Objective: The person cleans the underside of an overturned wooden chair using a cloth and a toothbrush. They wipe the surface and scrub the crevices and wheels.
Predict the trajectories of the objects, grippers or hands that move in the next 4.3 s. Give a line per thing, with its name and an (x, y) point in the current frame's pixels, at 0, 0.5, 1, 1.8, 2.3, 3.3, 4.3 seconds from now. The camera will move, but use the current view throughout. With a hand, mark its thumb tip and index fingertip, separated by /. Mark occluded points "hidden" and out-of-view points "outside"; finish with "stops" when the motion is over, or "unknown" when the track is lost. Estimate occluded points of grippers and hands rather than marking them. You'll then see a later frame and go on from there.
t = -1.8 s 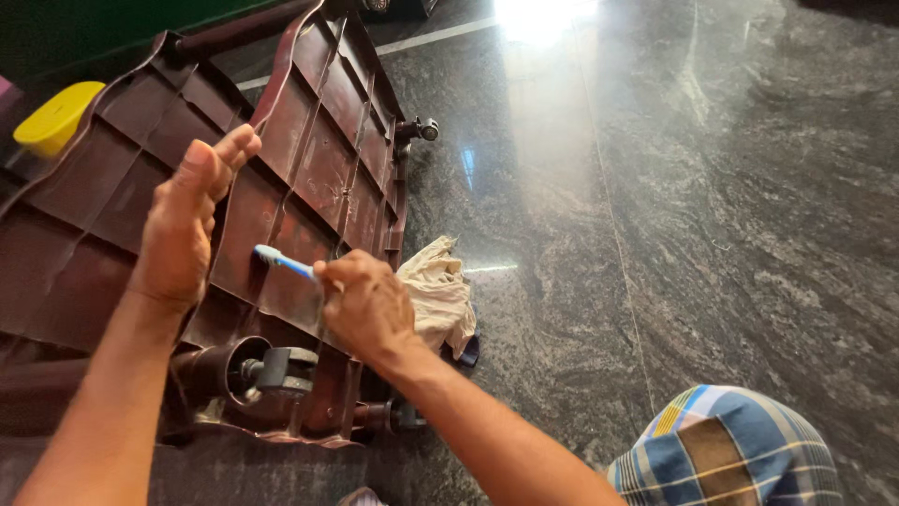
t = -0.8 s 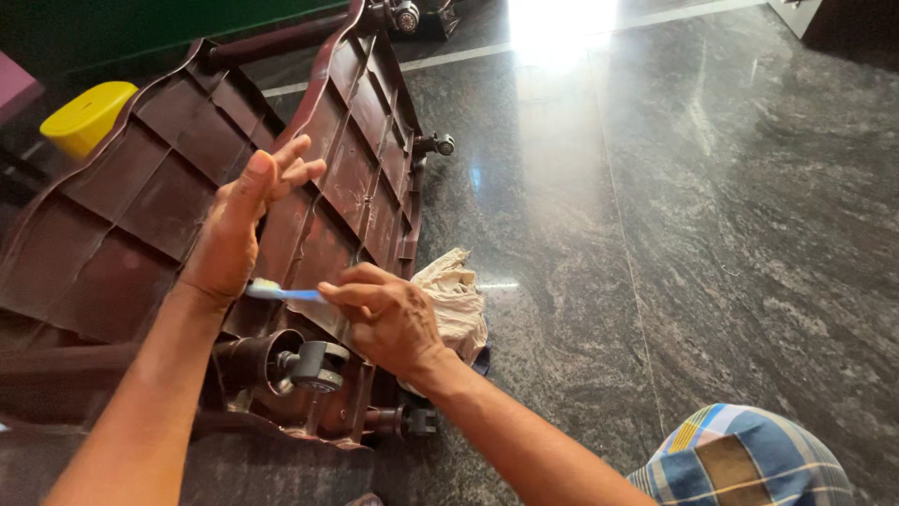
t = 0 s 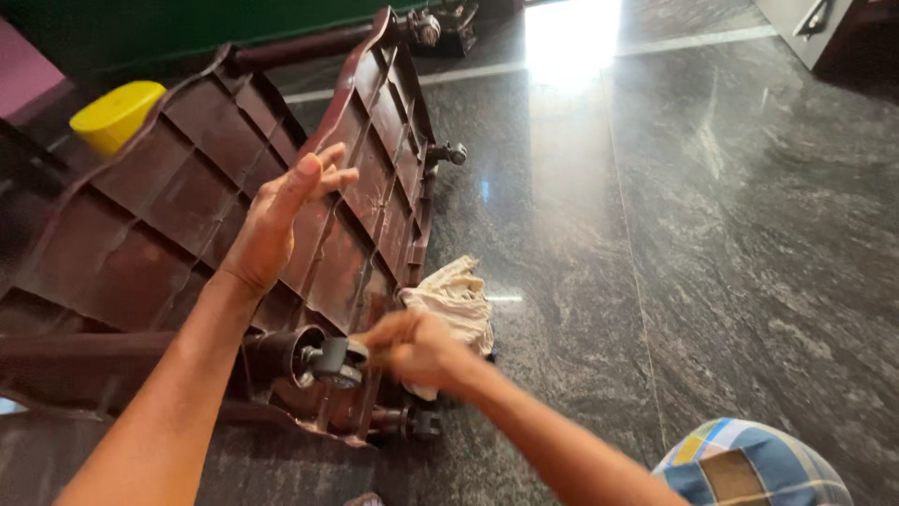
blue and white toothbrush: (322, 288) (324, 288) (340, 305) (332, 299) (322, 333) (298, 417) hidden
maroon two-tier wheeled table: (277, 246) (284, 246) (276, 243) (289, 240) (279, 251) (247, 289) (277, 256)
left hand: (303, 162)/(349, 174) (303, 159)/(345, 150) (307, 158)/(351, 154) (338, 165)/(361, 170) (318, 159)/(355, 164) (295, 176)/(351, 192) (393, 223)/(371, 223)
right hand: (363, 360)/(355, 359) (363, 295)/(345, 286) (358, 308)/(356, 307) (361, 302)/(352, 296) (377, 368)/(355, 365) (359, 453)/(347, 441) (371, 347)/(359, 333)

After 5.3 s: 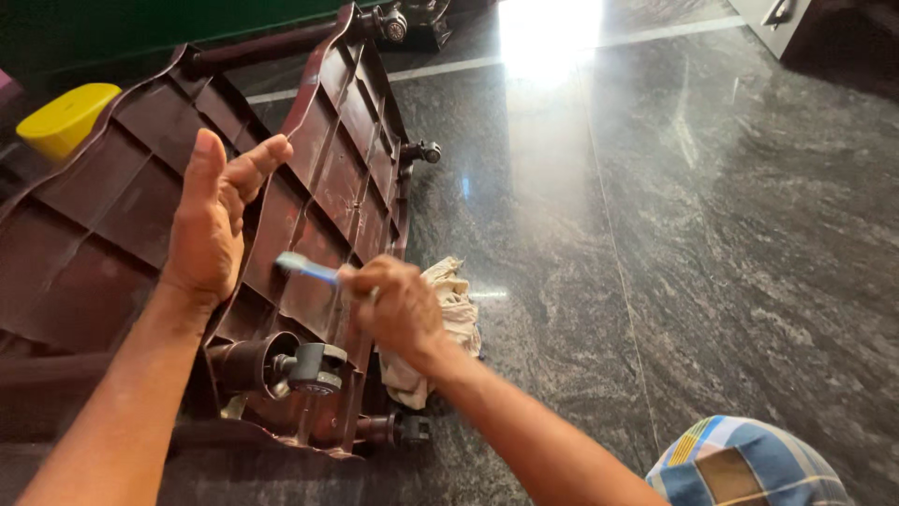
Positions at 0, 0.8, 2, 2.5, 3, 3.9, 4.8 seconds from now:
blue and white toothbrush: (319, 271) (292, 250) (301, 207) (302, 235) (273, 219) (279, 292) (270, 341)
maroon two-tier wheeled table: (246, 242) (242, 217) (233, 203) (230, 206) (234, 210) (220, 216) (233, 223)
left hand: (194, 131)/(291, 142) (204, 135)/(246, 130) (208, 93)/(236, 130) (179, 87)/(244, 128) (152, 105)/(246, 143) (212, 109)/(230, 139) (300, 196)/(292, 185)
right hand: (349, 274)/(351, 282) (331, 279)/(314, 276) (326, 219)/(319, 211) (328, 262)/(311, 258) (288, 233)/(279, 209) (318, 302)/(298, 292) (315, 380)/(301, 355)

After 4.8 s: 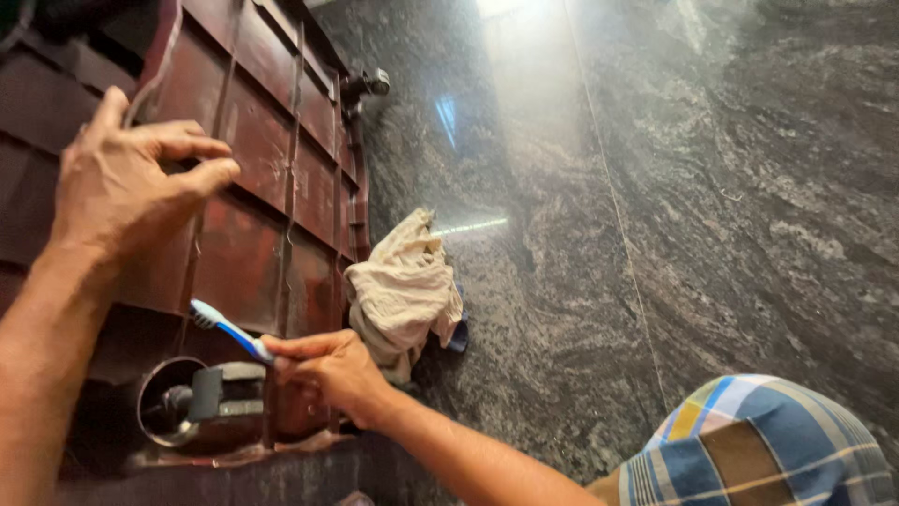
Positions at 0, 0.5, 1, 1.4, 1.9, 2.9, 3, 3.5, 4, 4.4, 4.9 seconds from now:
blue and white toothbrush: (242, 337) (295, 347) (315, 357) (309, 325) (299, 338) (304, 366) (294, 372) (306, 346) (299, 350) (302, 339) (307, 284)
maroon two-tier wheeled table: (152, 218) (170, 214) (178, 229) (167, 223) (172, 231) (176, 234) (181, 232) (173, 222) stops
left hand: (227, 172)/(218, 159) (286, 257)/(294, 247) (268, 187)/(248, 162) (272, 201)/(249, 182) (233, 199)/(229, 162) (266, 222)/(230, 173) (269, 226)/(230, 174) (279, 265)/(291, 247) (280, 255)/(285, 238) (259, 212)/(262, 175) (264, 211)/(254, 170)
right hand: (300, 370)/(281, 346) (317, 377)/(297, 351) (346, 380)/(326, 369) (332, 337)/(330, 349) (316, 348)/(315, 361) (324, 387)/(315, 382) (313, 386)/(299, 375) (336, 387)/(320, 353) (320, 366)/(312, 370) (325, 365)/(311, 359) (329, 301)/(320, 302)

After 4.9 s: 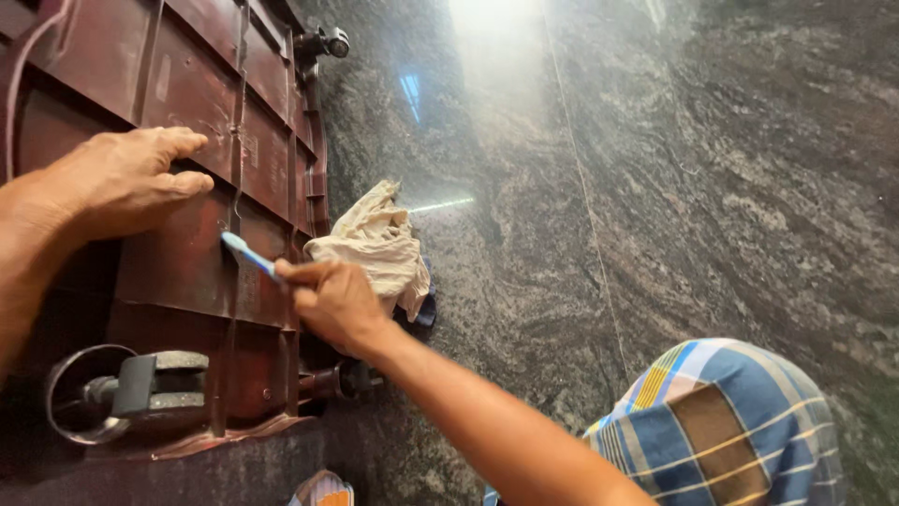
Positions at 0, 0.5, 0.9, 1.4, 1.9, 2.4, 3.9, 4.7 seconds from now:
blue and white toothbrush: (261, 261) (242, 229) (274, 226) (260, 308) (255, 266) (195, 288) (232, 309) (206, 238)
maroon two-tier wheeled table: (95, 190) (104, 182) (103, 183) (110, 188) (103, 180) (103, 192) (102, 188) (111, 178)
left hand: (207, 182)/(192, 135) (165, 158)/(172, 118) (166, 149)/(171, 122) (175, 155)/(169, 122) (178, 156)/(174, 125) (183, 105)/(172, 173) (193, 103)/(181, 129) (176, 84)/(165, 164)
right hand: (288, 279)/(278, 281) (274, 254)/(268, 238) (293, 238)/(289, 226) (286, 341)/(268, 332) (275, 302)/(265, 298) (254, 317)/(238, 306) (277, 332)/(265, 314) (270, 279)/(245, 261)

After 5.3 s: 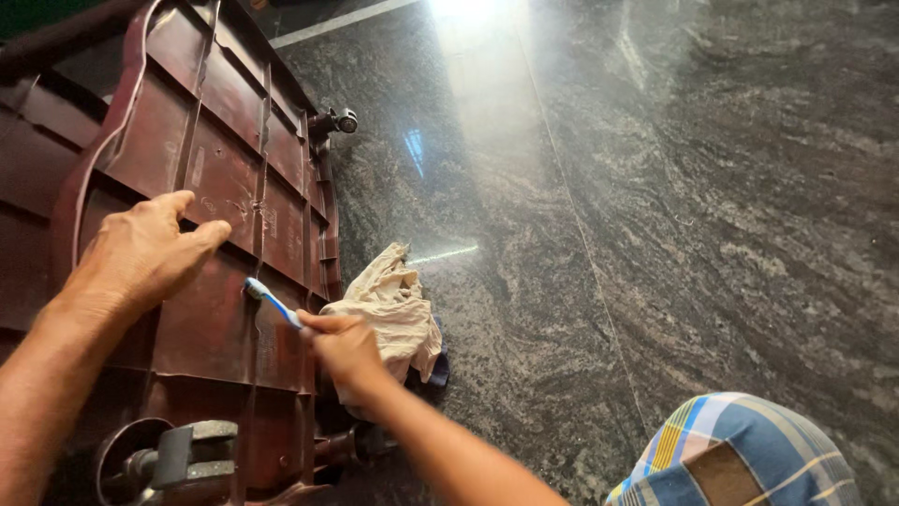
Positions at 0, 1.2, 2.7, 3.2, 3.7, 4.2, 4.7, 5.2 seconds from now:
blue and white toothbrush: (282, 309) (271, 249) (222, 294) (209, 243) (177, 260) (187, 279) (210, 233) (194, 290)
maroon two-tier wheeled table: (133, 260) (126, 249) (124, 280) (128, 293) (139, 285) (117, 291) (116, 306) (102, 305)
left hand: (226, 228)/(182, 198) (222, 232)/(213, 213) (112, 197)/(107, 176) (123, 231)/(107, 162) (175, 227)/(171, 179) (187, 225)/(186, 183) (74, 180)/(126, 154) (59, 171)/(100, 144)
right hand: (301, 330)/(292, 316) (316, 257)/(294, 255) (257, 325)/(248, 314) (213, 283)/(207, 262) (190, 317)/(185, 292) (208, 330)/(202, 309) (226, 272)/(225, 250) (236, 316)/(215, 311)

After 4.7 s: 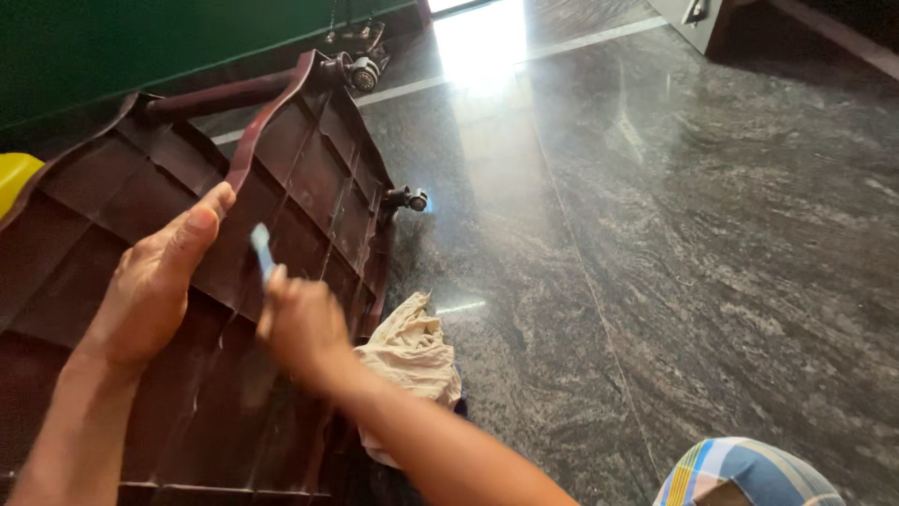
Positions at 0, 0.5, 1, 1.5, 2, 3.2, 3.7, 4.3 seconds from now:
blue and white toothbrush: (265, 260) (249, 307) (196, 295) (236, 272) (211, 276) (282, 166) (300, 213) (299, 224)
maroon two-tier wheeled table: (204, 309) (193, 308) (190, 296) (194, 296) (192, 296) (203, 293) stops
left hand: (201, 208)/(224, 191) (193, 201)/(207, 183) (140, 190)/(187, 170) (144, 189)/(186, 182) (144, 180)/(184, 179) (213, 144)/(225, 179) (222, 152)/(212, 191) (222, 153)/(209, 177)
right hand: (274, 294)/(275, 276) (281, 333)/(262, 327) (223, 332)/(213, 315) (248, 289)/(233, 275) (219, 290)/(208, 275) (307, 175)/(316, 186) (318, 211)/(315, 212) (315, 238)/(311, 230)

